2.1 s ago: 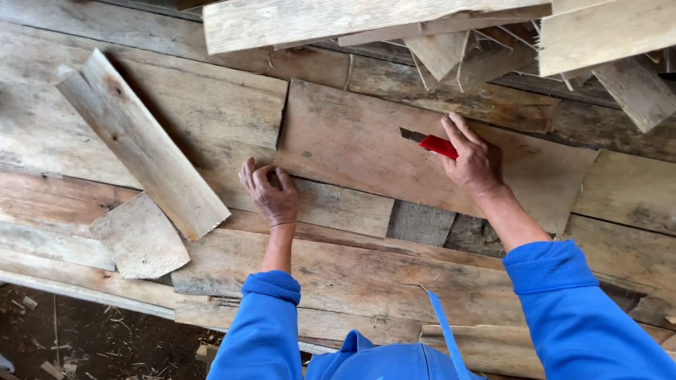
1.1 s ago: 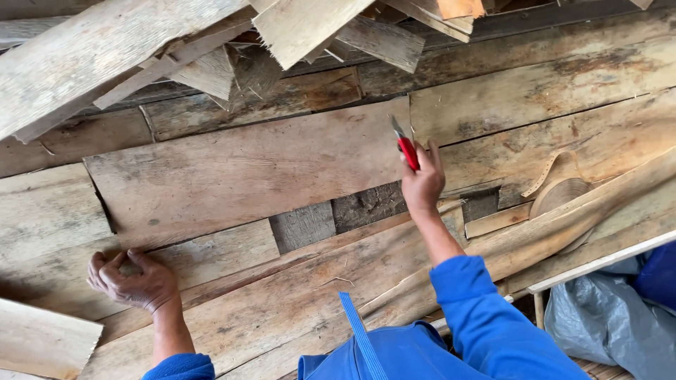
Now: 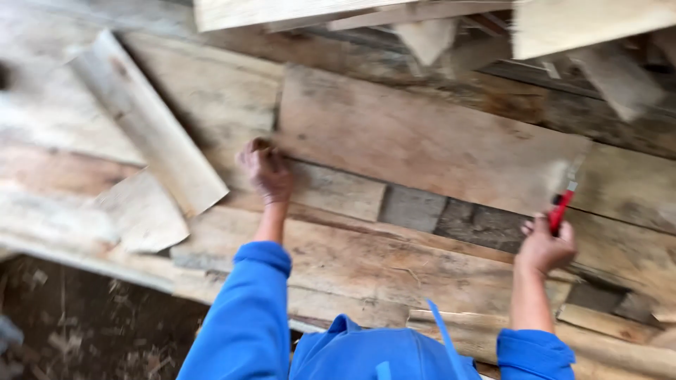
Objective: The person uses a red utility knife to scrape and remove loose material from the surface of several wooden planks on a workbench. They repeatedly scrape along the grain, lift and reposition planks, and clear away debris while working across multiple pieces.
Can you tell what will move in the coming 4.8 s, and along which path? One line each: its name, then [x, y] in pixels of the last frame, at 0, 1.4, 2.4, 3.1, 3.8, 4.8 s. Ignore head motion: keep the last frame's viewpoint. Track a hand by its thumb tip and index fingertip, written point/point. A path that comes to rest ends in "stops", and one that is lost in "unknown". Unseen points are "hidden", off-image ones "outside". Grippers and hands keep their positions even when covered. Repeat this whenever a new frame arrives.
red utility knife: [562, 203] [566, 196] [622, 230] [481, 342] [528, 351] outside
pinkish-brown rectangular veneer sheet: [428, 142] [410, 139] [417, 132] [416, 139] stops
long narrow golden veneer strip: [597, 354] [597, 354] [597, 354] [597, 354] outside outside
left hand: [271, 150]/[271, 153] [290, 142]/[271, 121] [370, 120]/[332, 79] [346, 315]/[351, 304] [409, 317]/[409, 293] [435, 314]/[444, 290]
right hand: [539, 213]/[545, 213] [545, 206]/[555, 205] [597, 240]/[621, 235] [473, 347]/[481, 348] [503, 350]/[509, 350] outside

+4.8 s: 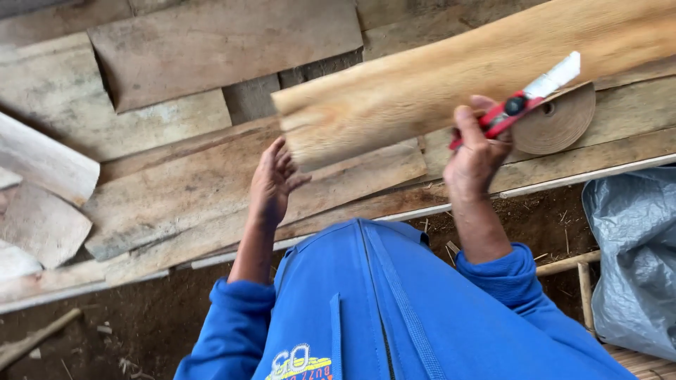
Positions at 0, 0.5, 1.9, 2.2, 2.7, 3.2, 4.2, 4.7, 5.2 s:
red utility knife: [514, 107] [437, 125] hidden [418, 107] [427, 142] [411, 161] [341, 216] [405, 212] [435, 167]
wide stained veneer sheet with split: [232, 195] [232, 195] [232, 195] [232, 195] [261, 187] [255, 192] [277, 150] [282, 202] [282, 191]
left hand: [267, 155]/[280, 142] [258, 154]/[264, 143] [262, 140]/[249, 120] [245, 202]/[213, 187] [260, 219]/[215, 204] [271, 240]/[237, 207] [271, 223]/[255, 187] [251, 256]/[215, 236] [204, 249]/[186, 273]
right hand: [456, 110]/[471, 104] [413, 129]/[426, 116] unknown

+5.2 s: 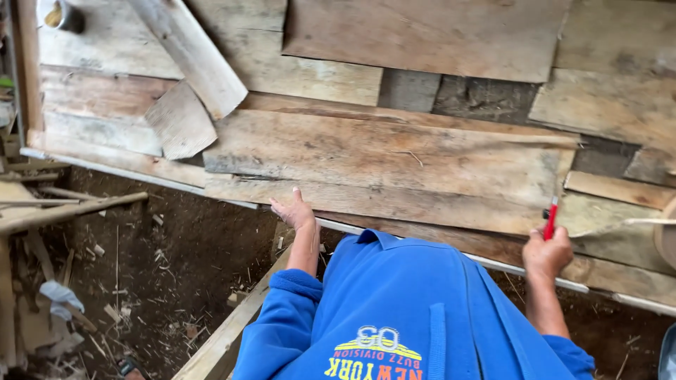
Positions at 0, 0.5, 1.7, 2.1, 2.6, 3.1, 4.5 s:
red utility knife: [550, 220] [595, 227] outside outside outside outside [606, 214]
wide stained veneer sheet with split: [391, 171] [395, 173] [375, 144] [404, 106] [456, 98] [420, 96] [404, 123]
left hand: [295, 188]/[269, 200] [284, 196]/[273, 209] [292, 156]/[299, 150] [266, 91]/[272, 74] [286, 71]/[287, 55] [316, 100]/[332, 89] [349, 128]/[350, 124]
right hand: [536, 230]/[542, 231] [564, 228]/[574, 224] outside outside unknown

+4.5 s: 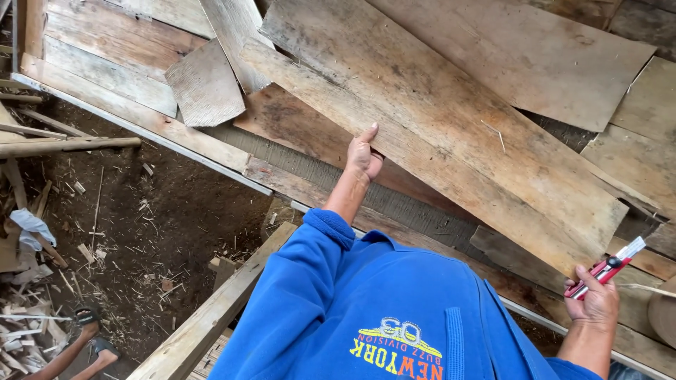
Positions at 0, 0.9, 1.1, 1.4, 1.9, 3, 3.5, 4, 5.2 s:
red utility knife: [608, 267] [564, 282] [571, 280] [578, 273] [635, 266] [610, 288] [506, 223] [481, 200] [448, 232]
wide stained veneer sheet with split: [433, 132] [397, 153] [394, 153] [406, 162] [405, 151] [415, 158] [426, 151] [418, 156] [419, 161]
small squarish veneer offcut: [205, 84] [205, 84] [205, 84] [205, 84] [205, 84] [205, 84] [171, 69] [104, 31] [205, 13]
short curled pale veneer strip: [232, 32] [232, 32] [232, 32] [232, 32] [232, 32] [232, 32] [232, 32] [232, 32] outside
left hand: [377, 125]/[378, 121] [355, 169]/[351, 165] [376, 179]/[374, 180] [368, 179]/[352, 187] [371, 169]/[358, 171] [302, 150]/[311, 150] [206, 107]/[198, 123] [136, 75]/[147, 88] [215, 50]/[202, 50]
right hand: [575, 268]/[598, 264] [541, 285]/[554, 280] [547, 285]/[560, 279] [553, 277]/[565, 274] [598, 261]/[618, 258] [585, 277]/[599, 276] [484, 223]/[492, 225] [457, 200]/[465, 199] [434, 218]/[446, 232]

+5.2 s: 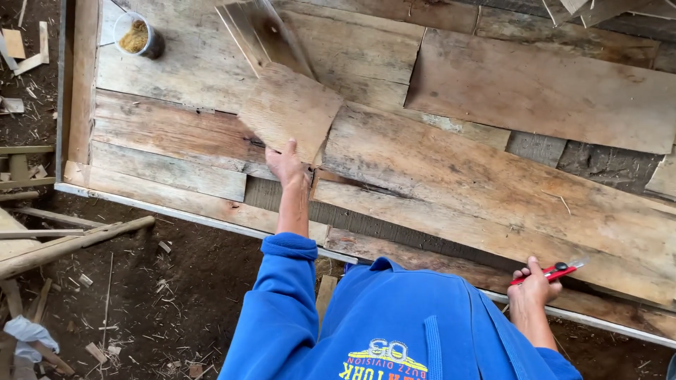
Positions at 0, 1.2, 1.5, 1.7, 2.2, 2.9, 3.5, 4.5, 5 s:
red utility knife: [551, 272] outside outside outside outside [541, 285] [512, 282] outside outside
wide stained veneer sheet with split: [496, 206] [608, 268] [636, 268] [630, 279] [598, 220] [476, 212] [450, 209] [610, 245] [610, 249]
small squarish veneer offcut: [290, 110] [262, 118] stops
short curled pale veneer strip: [264, 37] [315, 122] stops
left hand: [293, 139]/[275, 139] [275, 152]/[261, 156] [407, 202]/[405, 201] [431, 215]/[424, 193] [408, 176]/[402, 149] [296, 159]/[292, 146] [276, 166]/[271, 156] [361, 211]/[355, 197] outside
right hand: [531, 259]/[548, 272] outside outside outside [671, 311]/outside [517, 273]/[527, 279] [488, 274]/[500, 277] outside unknown

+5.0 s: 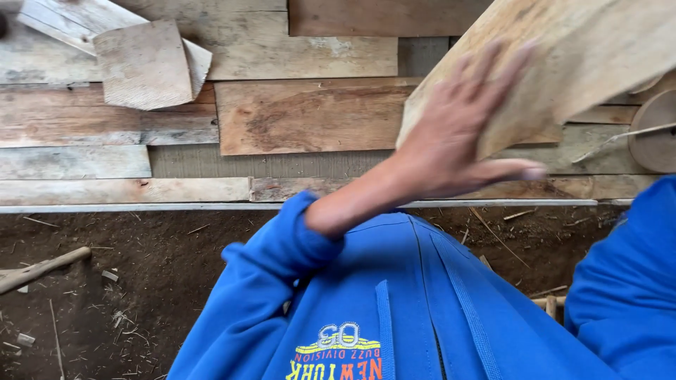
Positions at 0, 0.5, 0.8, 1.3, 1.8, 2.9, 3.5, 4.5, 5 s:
red utility knife: [588, 117] [519, 80] [477, 57] [431, 99] [451, 76] [430, 86] [427, 89] [486, 150] [513, 178]
wide stained veneer sheet with split: [472, 95] [448, 74] [328, 81] [301, 110] [332, 137] [316, 144] [319, 141] [316, 134] [320, 141]
left hand: [541, 173]/[524, 51] [399, 34]/[372, 15] [337, 128]/[313, 103] [332, 168]/[323, 153] [270, 171]/[271, 181] [267, 184]/[272, 188] [267, 183]/[271, 188] [268, 181]/[268, 184] [259, 183]/[260, 190]

